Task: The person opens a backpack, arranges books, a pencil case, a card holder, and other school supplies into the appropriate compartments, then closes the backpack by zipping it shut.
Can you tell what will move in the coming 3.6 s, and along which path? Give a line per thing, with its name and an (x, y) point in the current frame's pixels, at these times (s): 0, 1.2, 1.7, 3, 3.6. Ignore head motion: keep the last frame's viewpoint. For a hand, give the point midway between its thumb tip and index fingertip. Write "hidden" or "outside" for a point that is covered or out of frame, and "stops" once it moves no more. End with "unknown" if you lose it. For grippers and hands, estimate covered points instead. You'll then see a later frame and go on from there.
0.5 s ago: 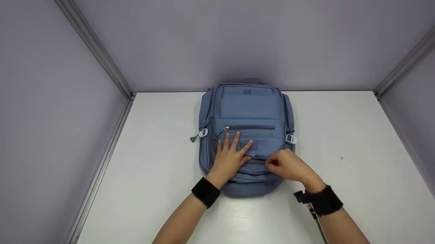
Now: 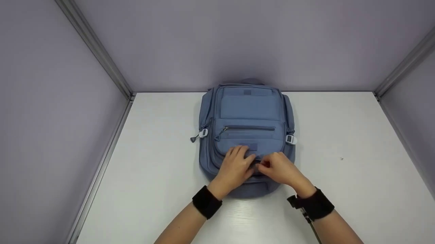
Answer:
left hand: (255, 160) (247, 162) (224, 157) (205, 133) (209, 124)
right hand: (261, 167) (267, 158) stops

